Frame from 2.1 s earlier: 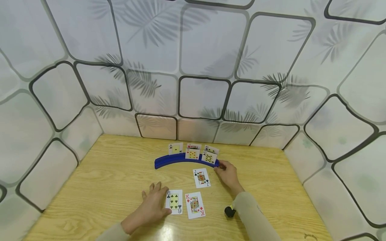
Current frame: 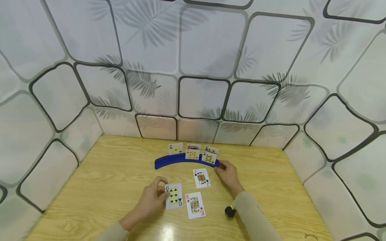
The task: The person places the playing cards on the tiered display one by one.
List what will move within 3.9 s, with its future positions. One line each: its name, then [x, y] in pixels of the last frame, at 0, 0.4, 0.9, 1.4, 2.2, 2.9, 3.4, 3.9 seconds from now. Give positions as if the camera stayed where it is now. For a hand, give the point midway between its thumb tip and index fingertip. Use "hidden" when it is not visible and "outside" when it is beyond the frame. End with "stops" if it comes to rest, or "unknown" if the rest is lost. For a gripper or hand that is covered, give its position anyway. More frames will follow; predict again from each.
black ten playing card: [174, 196] [171, 176] [173, 162] [175, 156] stops
left hand: [168, 189] [168, 173] [169, 160] [171, 154] stops

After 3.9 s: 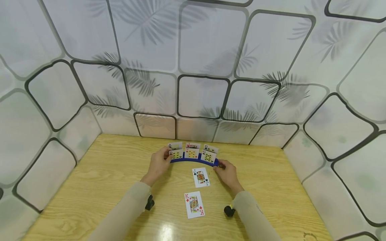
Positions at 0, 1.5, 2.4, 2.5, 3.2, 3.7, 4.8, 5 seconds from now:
king of diamonds playing card: [194, 205] [194, 205] [194, 205] [194, 205] [195, 204] [194, 204] [194, 201] [191, 196]
left hand: [173, 154] [187, 192] [190, 204] [190, 204] [190, 205] [190, 204] [188, 193] [185, 190]

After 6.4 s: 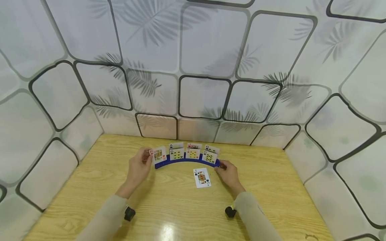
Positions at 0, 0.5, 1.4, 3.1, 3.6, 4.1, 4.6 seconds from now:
left hand: [151, 154] [151, 150] [154, 151] [165, 166] [184, 171] [194, 174] [196, 176]

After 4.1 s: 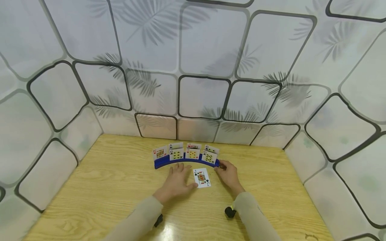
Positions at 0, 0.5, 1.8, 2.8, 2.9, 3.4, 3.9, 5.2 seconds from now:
black jack playing card: [201, 177] [201, 177] [202, 178] [202, 178] [202, 178] [201, 179] [201, 183] [172, 166]
left hand: [194, 174] [196, 176] [198, 177] [197, 177] [197, 177] [197, 177] [194, 178] [166, 164]

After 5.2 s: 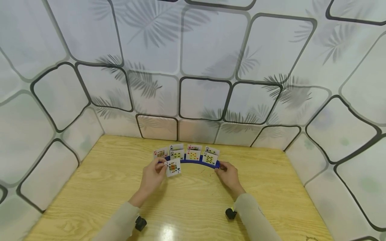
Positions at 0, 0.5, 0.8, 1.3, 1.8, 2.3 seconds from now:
black jack playing card: [173, 167] [160, 161] stops
left hand: [167, 165] [155, 160] [153, 159] [156, 159] stops

